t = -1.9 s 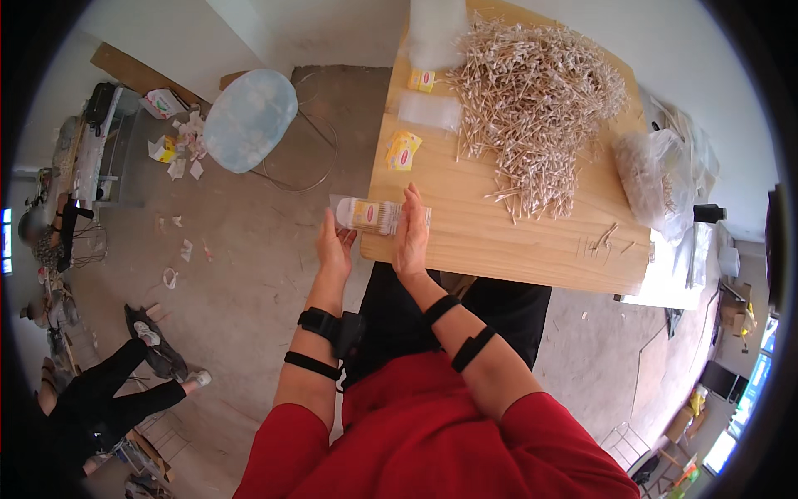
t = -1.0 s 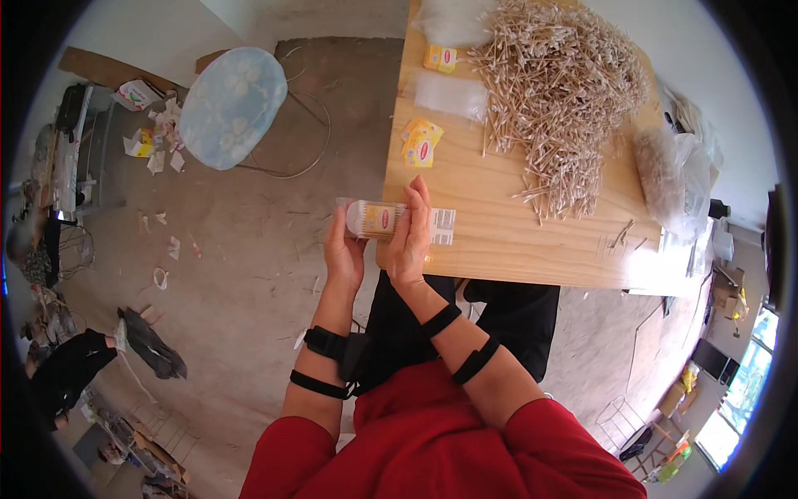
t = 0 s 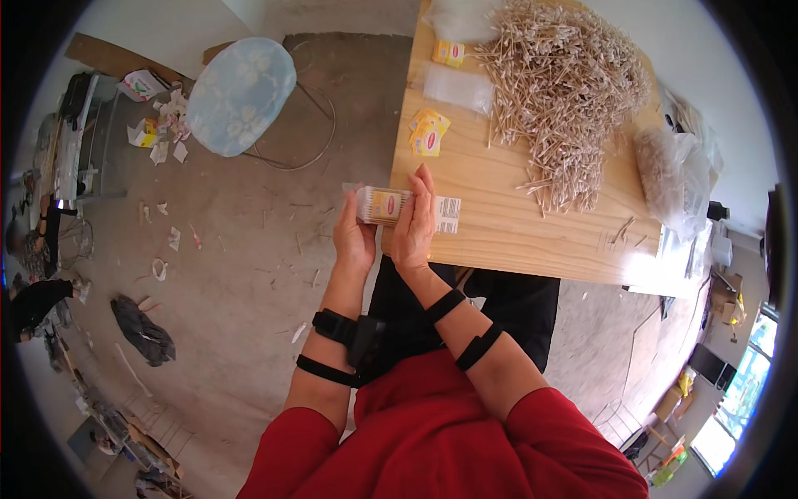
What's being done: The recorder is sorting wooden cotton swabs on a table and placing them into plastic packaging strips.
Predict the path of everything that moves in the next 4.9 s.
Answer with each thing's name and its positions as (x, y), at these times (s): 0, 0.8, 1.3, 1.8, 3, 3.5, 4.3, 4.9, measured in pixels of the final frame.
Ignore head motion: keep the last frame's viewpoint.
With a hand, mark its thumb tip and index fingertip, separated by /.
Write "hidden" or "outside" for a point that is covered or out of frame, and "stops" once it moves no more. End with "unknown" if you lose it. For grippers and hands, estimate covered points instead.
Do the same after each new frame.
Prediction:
small clear packet of cotton swabs with yellow label: (380, 206) (377, 206) (371, 207) (362, 203) (372, 197) stops
left hand: (342, 191)/(361, 185) (352, 193)/(372, 185) (377, 195)/(388, 191) (393, 210)/(385, 206) (378, 190)/(390, 182) (372, 188)/(383, 182) (371, 188)/(383, 182) (346, 185)/(344, 171)
right hand: (412, 198)/(412, 175) (400, 201)/(403, 175) (396, 200)/(402, 174) (396, 210)/(408, 187) (406, 245)/(399, 210) unknown

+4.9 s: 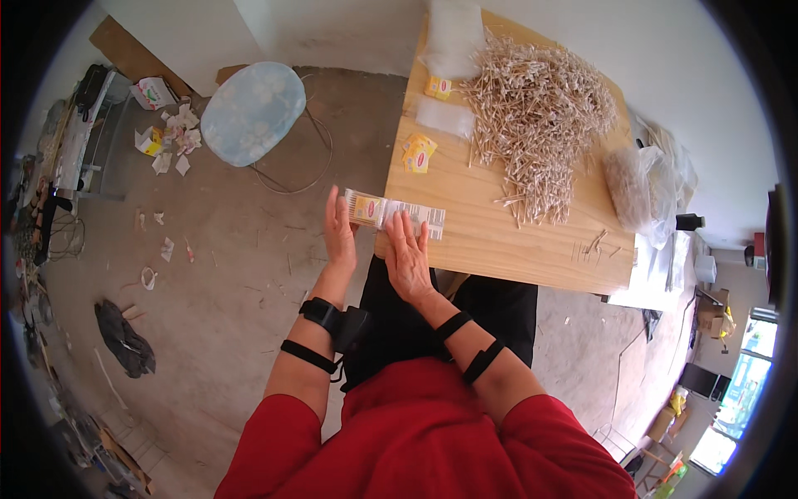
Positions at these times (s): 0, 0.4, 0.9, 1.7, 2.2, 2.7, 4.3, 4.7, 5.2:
small clear packet of cotton swabs with yellow label: (364, 208) (364, 211) (363, 211) (349, 212) (327, 212) (365, 213) (494, 251) (500, 265) (494, 260)
left hand: (341, 198)/(338, 188) (337, 204)/(338, 198) (350, 198)/(366, 194) (342, 197)/(359, 194) (310, 199)/(319, 191) (338, 206)/(350, 183) (493, 248)/(492, 245) (497, 259)/(496, 254) (495, 261)/(493, 255)
right hand: (390, 248)/(389, 217) (386, 247)/(390, 213) (374, 241)/(384, 209) (371, 244)/(374, 217) (436, 261)/(437, 238) (392, 234)/(395, 223) (497, 257)/(497, 250) (504, 263)/(509, 260) (496, 259)/(496, 260)

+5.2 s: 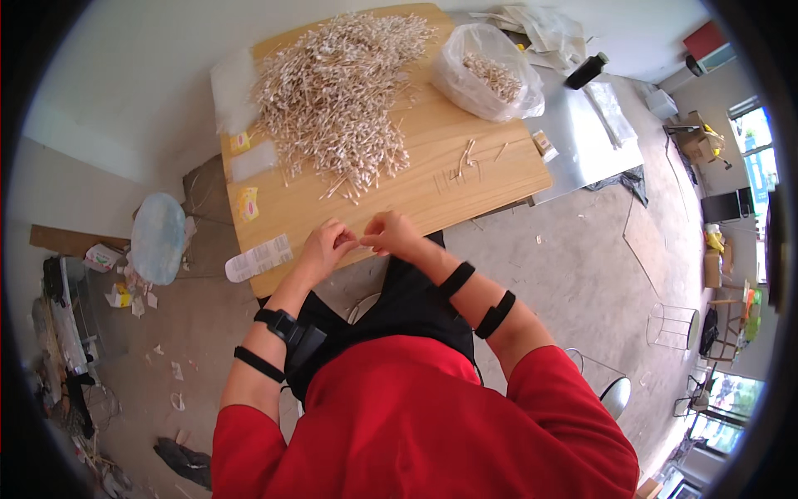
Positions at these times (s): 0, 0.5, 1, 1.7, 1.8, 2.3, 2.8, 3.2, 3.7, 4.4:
small clear packet of cotton swabs with yellow label: (358, 243) (354, 251) (345, 255) (360, 245) (360, 245) (354, 253) (348, 259) (357, 259) (362, 280) (414, 224)
left hand: (355, 244)/(350, 240) (341, 248)/(335, 238) (330, 255)/(323, 253) (353, 246)/(349, 243) (353, 246)/(350, 243) (342, 244)/(337, 240) (322, 259)/(315, 257) (339, 266)/(334, 257) (345, 274)/(339, 267) (419, 276)/(389, 222)
right hand: (363, 241)/(367, 241) (372, 240)/(371, 237) (359, 256)/(357, 250) (367, 241)/(367, 238) (367, 242)/(367, 239) (362, 237)/(365, 234) (364, 252)/(365, 247) (368, 258)/(369, 252) (367, 272)/(370, 263) (421, 217)/(398, 217)

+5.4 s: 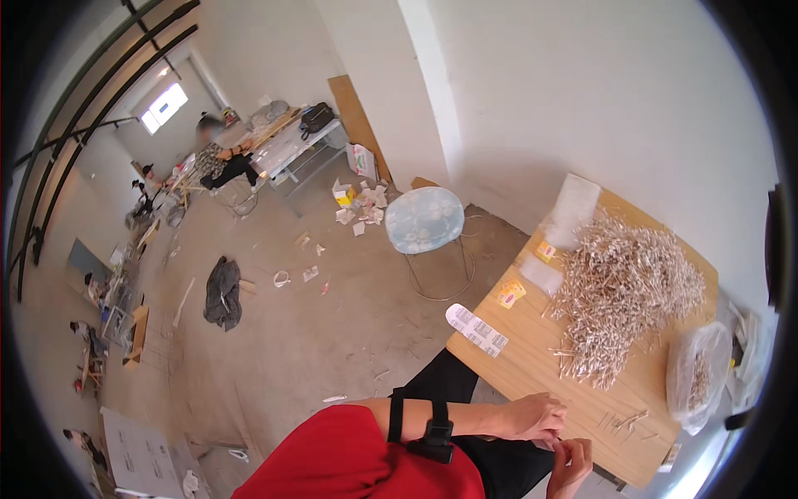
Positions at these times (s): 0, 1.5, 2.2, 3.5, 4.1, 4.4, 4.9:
small clear packet of cotton swabs with yellow label: (552, 444) (683, 452) stops
left hand: (550, 443)/(549, 433) (507, 423)/(514, 420) (479, 390)/(486, 387) (566, 326)/(568, 310) (512, 350)/(521, 334) (516, 360)/(518, 353) (499, 372)/(500, 367)
right hand: (562, 445)/(564, 444) (648, 443)/(652, 435) (576, 360)/(602, 342) (613, 367)/(625, 358) (543, 363)/(545, 361) (544, 365)/(545, 365) (537, 373)/(543, 373)

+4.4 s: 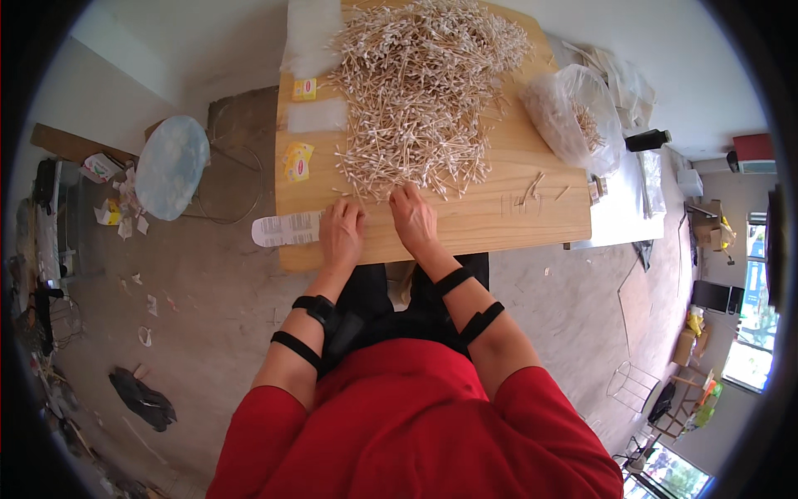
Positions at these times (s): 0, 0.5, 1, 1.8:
left hand: (361, 220)/(357, 212) (356, 245)/(352, 241) (358, 242)/(353, 237) (322, 125)/(318, 121)
right hand: (393, 202)/(395, 200) (394, 215)/(400, 210) (394, 214)/(399, 212) (394, 273)/(392, 269)

